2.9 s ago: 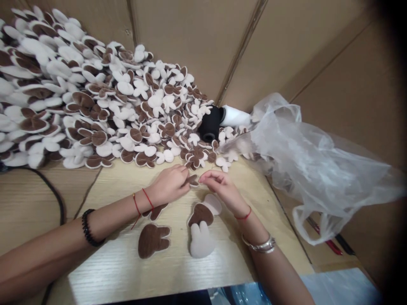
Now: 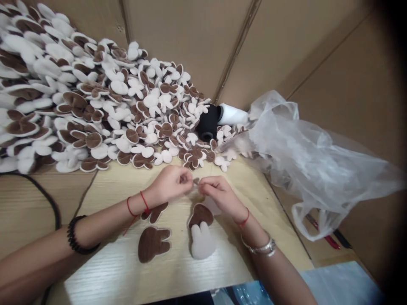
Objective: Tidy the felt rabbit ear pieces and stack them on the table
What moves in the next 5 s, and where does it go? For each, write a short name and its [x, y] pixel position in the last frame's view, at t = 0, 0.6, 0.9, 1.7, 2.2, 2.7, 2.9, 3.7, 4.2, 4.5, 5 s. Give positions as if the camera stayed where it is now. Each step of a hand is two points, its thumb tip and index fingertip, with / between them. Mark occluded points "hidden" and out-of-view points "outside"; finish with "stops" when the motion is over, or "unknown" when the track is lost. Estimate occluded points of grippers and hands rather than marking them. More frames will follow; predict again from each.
brown and white felt rabbit piece: [195, 182] [197, 187] [190, 175] [199, 211] [199, 178] [217, 207] [215, 180] [199, 189] [200, 179] [198, 182] [204, 180]
left hand: [193, 185]/[193, 186] [195, 193]/[194, 195] [192, 177]/[190, 180] [197, 204]/[196, 204] [200, 175]/[199, 177] [216, 211]/[215, 213] [209, 187]/[206, 174] [202, 177]/[196, 188] [200, 171]/[196, 180] [201, 175]/[196, 183] [201, 165]/[201, 167]
right hand: [201, 186]/[204, 195] [202, 185]/[206, 194] [198, 192]/[204, 199] [200, 181]/[215, 194] [204, 176]/[216, 192] [212, 176]/[216, 190] [218, 163]/[225, 182] [203, 182]/[210, 194] [201, 183]/[200, 183] [198, 185]/[196, 185] [204, 182]/[207, 187]

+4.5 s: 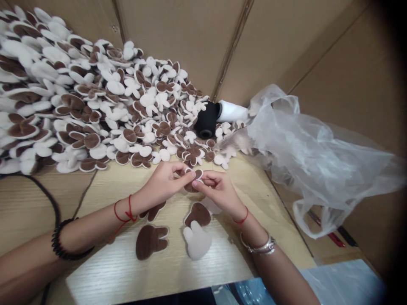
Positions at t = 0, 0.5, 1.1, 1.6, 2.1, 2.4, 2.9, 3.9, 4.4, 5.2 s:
brown and white felt rabbit piece: [193, 180] [199, 178] [200, 179] [198, 181] [198, 178] [196, 179] [195, 182] [206, 184] stops
left hand: [197, 173]/[192, 181] [195, 163]/[197, 165] [193, 164]/[191, 166] [202, 181]/[196, 184] [200, 177]/[194, 182] [194, 162]/[192, 177] [196, 180]/[192, 182] [202, 187]/[203, 184] stops
right hand: [193, 183]/[192, 183] [200, 180]/[203, 185] [202, 180]/[207, 188] [200, 183]/[204, 188] [201, 179]/[203, 185] [201, 172]/[206, 182] [198, 175]/[200, 179] [208, 172]/[209, 179] stops

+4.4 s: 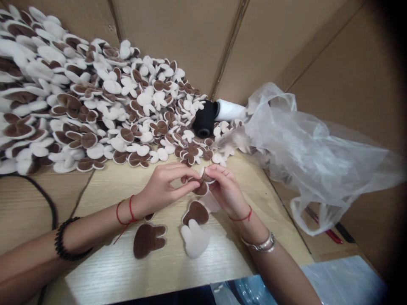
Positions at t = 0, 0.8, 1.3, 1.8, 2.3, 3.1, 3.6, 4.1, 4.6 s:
brown and white felt rabbit piece: [203, 182] [203, 183] [204, 184] [204, 184] [202, 183] [198, 175] [205, 177] stops
left hand: [199, 183]/[202, 180] [198, 184]/[202, 180] [199, 186]/[202, 184] [199, 186]/[204, 180] [200, 188]/[201, 185] [191, 192]/[201, 192] [197, 193]/[205, 186] [197, 189]/[201, 190] [198, 190]/[204, 187]

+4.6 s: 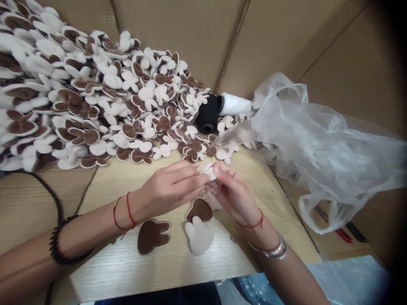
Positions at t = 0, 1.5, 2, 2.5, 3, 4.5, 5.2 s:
brown and white felt rabbit piece: [209, 174] [208, 173] [209, 173] [206, 172] [200, 185] [196, 171] [195, 174]
left hand: [202, 187]/[208, 185] [201, 187]/[208, 186] [202, 187]/[206, 185] [203, 177]/[198, 176] [203, 180]/[200, 181] [200, 170]/[194, 174] [197, 173]/[195, 173]
right hand: [213, 169]/[215, 179] [213, 168]/[213, 175] [213, 168]/[217, 177] [217, 165]/[213, 173] [205, 168]/[206, 179] [198, 172]/[201, 178] [198, 171]/[200, 178]

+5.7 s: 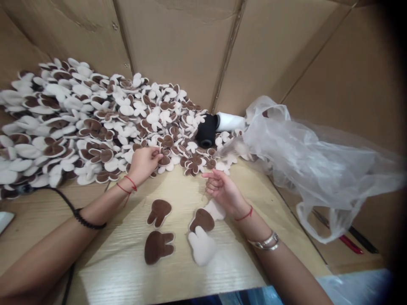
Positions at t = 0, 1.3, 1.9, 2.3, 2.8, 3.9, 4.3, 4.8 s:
brown and white felt rabbit piece: [159, 212] [159, 212] [159, 212] [159, 212] [159, 212] [171, 193] [172, 193] [174, 194]
left hand: [161, 155]/[162, 155] [199, 182]/[202, 181] [192, 181]/[190, 185] [173, 188]/[169, 198] [190, 191]/[186, 198] [170, 197]/[173, 196] [175, 198]/[174, 199] [172, 195]/[172, 199]
right hand: [213, 168]/[204, 175] [211, 173]/[203, 171] [214, 175]/[217, 168] [234, 166]/[237, 156] [188, 194]/[182, 193] [179, 187]/[177, 194] [179, 191]/[178, 199] [187, 186]/[184, 189]

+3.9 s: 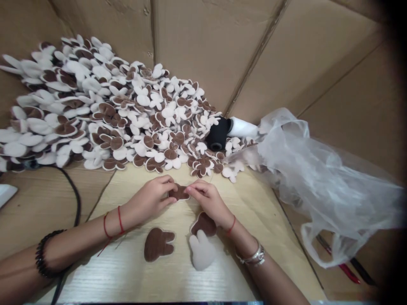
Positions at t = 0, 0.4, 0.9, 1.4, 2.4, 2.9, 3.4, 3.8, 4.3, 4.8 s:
brown and white felt rabbit piece: [179, 192] [179, 192] [181, 193] [193, 182] [198, 186] [202, 212] [195, 202] [199, 203] stops
left hand: [176, 195]/[178, 194] [181, 197]/[178, 197] [178, 194]/[177, 198] [191, 185]/[188, 184] [195, 190]/[192, 191] [194, 211]/[192, 214] [190, 206]/[189, 209] [193, 201]/[191, 205] [193, 203]/[190, 206] [191, 205]/[190, 207]
right hand: [187, 188]/[183, 193] [185, 191]/[183, 199] [195, 187]/[191, 190] [194, 188]/[193, 186] [195, 191]/[194, 195] [196, 193]/[198, 201] [195, 194]/[200, 204] [197, 199]/[198, 206] [196, 198]/[199, 206] [196, 193]/[202, 203]

